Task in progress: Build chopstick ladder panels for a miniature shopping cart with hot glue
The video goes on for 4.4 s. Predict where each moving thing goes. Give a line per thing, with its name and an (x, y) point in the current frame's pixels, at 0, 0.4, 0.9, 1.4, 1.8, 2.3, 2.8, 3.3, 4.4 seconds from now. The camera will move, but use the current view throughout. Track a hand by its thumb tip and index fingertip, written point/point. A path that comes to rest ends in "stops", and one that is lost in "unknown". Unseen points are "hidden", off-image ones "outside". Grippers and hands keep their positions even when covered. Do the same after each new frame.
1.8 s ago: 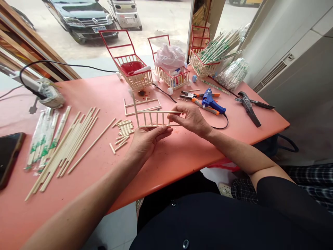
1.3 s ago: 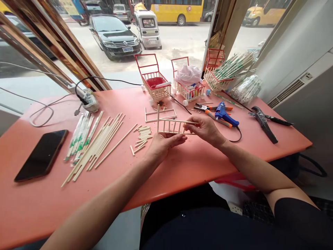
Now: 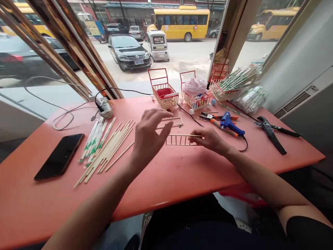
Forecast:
left hand: (171, 121)/(174, 119) (182, 135)/(183, 140) (179, 135)/(180, 143) (177, 136)/(180, 143) (177, 136)/(180, 142) (177, 137)/(179, 142) (182, 136)/(182, 140) (181, 135)/(182, 140) (180, 134)/(182, 136)

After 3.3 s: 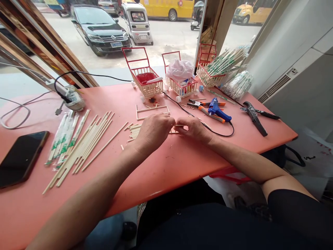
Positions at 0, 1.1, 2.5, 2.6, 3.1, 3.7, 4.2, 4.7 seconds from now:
chopstick ladder panel: (173, 130) (171, 129) (169, 127) (169, 127) (169, 127) (169, 126) (168, 126) (171, 118)
left hand: (168, 124)/(171, 130) (167, 123)/(170, 125) (169, 124)/(165, 124) (169, 124)/(165, 123) (171, 122)/(165, 123) (172, 119)/(166, 122) (171, 118)/(164, 121) (147, 100)/(149, 95)
right hand: (175, 127)/(181, 131) (172, 127)/(176, 128) (171, 124)/(178, 128) (170, 124)/(178, 127) (169, 123)/(178, 127) (169, 123)/(177, 126) (167, 124)/(176, 128) (173, 119)/(181, 122)

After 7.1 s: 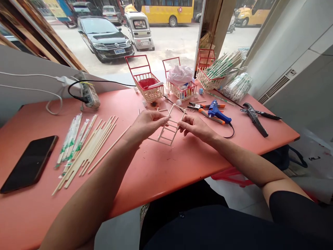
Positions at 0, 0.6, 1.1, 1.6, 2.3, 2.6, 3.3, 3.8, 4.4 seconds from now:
chopstick ladder panel: (171, 125) (170, 127) (171, 128) (171, 127) (170, 127) (170, 128) (170, 127) (169, 136) (173, 136)
short chopstick piece: (172, 122) (172, 124) (173, 125) (173, 124) (172, 123) (172, 124) (172, 124) (173, 133) (176, 132)
left hand: (171, 118)/(168, 124) (173, 121)/(169, 125) (171, 123)/(169, 126) (172, 122)/(170, 125) (172, 121)/(170, 124) (172, 121)/(169, 125) (172, 120)/(170, 125) (172, 129)/(171, 134) (174, 129)/(175, 133)
right hand: (173, 124)/(179, 126) (172, 126)/(177, 129) (172, 128)/(177, 130) (172, 127)/(177, 129) (170, 127)/(177, 129) (170, 128)/(176, 130) (169, 127)/(177, 130) (171, 127)/(176, 130) (171, 137)/(175, 136)

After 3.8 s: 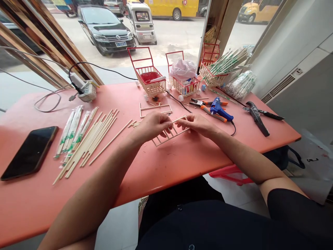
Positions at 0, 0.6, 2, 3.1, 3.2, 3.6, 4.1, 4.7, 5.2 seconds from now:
chopstick ladder panel: (170, 132) (174, 132) (175, 128) (169, 115) (160, 108) (145, 108) (159, 126) (162, 129) (162, 129)
short chopstick piece: (174, 128) (177, 128) hidden (161, 130) (161, 130) (168, 133) (175, 136) (162, 124) (168, 118)
left hand: (173, 125)/(173, 129) (176, 124)/(176, 129) (171, 116)/(172, 119) (158, 117)/(153, 121) (150, 113)/(144, 117) (139, 120)/(135, 119) (160, 131)/(154, 132) (166, 125)/(162, 124) (169, 115)/(161, 118)
right hand: (173, 122)/(177, 126) (173, 132)/(177, 132) (172, 126)/(177, 128) (179, 114)/(175, 117) (183, 113)/(174, 114) (166, 130)/(164, 132) (177, 134)/(178, 136) (164, 124)/(169, 126) (172, 112)/(178, 114)

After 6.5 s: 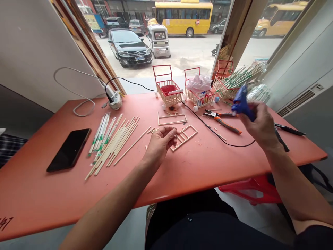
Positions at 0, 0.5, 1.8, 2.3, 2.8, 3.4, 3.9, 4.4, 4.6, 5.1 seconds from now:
blue hot glue gun: (242, 104) (199, 109) (195, 121) stops
short chopstick piece: (176, 134) (172, 124) stops
left hand: (183, 128)/(174, 130) (179, 123)/(171, 125) (176, 127)/(170, 127) stops
right hand: (236, 114)/(244, 107) (202, 111)/(194, 121) (201, 121)/(198, 137) stops

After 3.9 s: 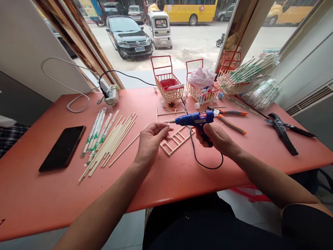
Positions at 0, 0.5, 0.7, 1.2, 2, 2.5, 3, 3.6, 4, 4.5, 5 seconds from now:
blue hot glue gun: (197, 121) (196, 121) (196, 121) (196, 122) (194, 125) (194, 124) (197, 120) (194, 126) stops
short chopstick piece: (169, 124) (169, 124) (168, 125) (168, 124) (167, 124) (167, 124) (173, 131) (160, 123) stops
left hand: (174, 126)/(168, 127) (175, 126)/(170, 128) (175, 125)/(169, 127) (175, 126)/(169, 127) (174, 125)/(168, 127) (174, 125)/(170, 127) (178, 130)/(174, 131) (165, 116)/(158, 122) (164, 116)/(158, 124) (162, 117)/(158, 124) (160, 120)/(159, 124)
right hand: (202, 122)/(201, 140) (201, 122)/(199, 139) (201, 122)/(199, 139) (201, 124)/(199, 140) (198, 133)/(192, 141) (198, 130)/(193, 140) (200, 127)/(194, 134) (197, 132)/(192, 141) (195, 135)/(192, 143) (194, 135)/(197, 146) (193, 133)/(200, 145)

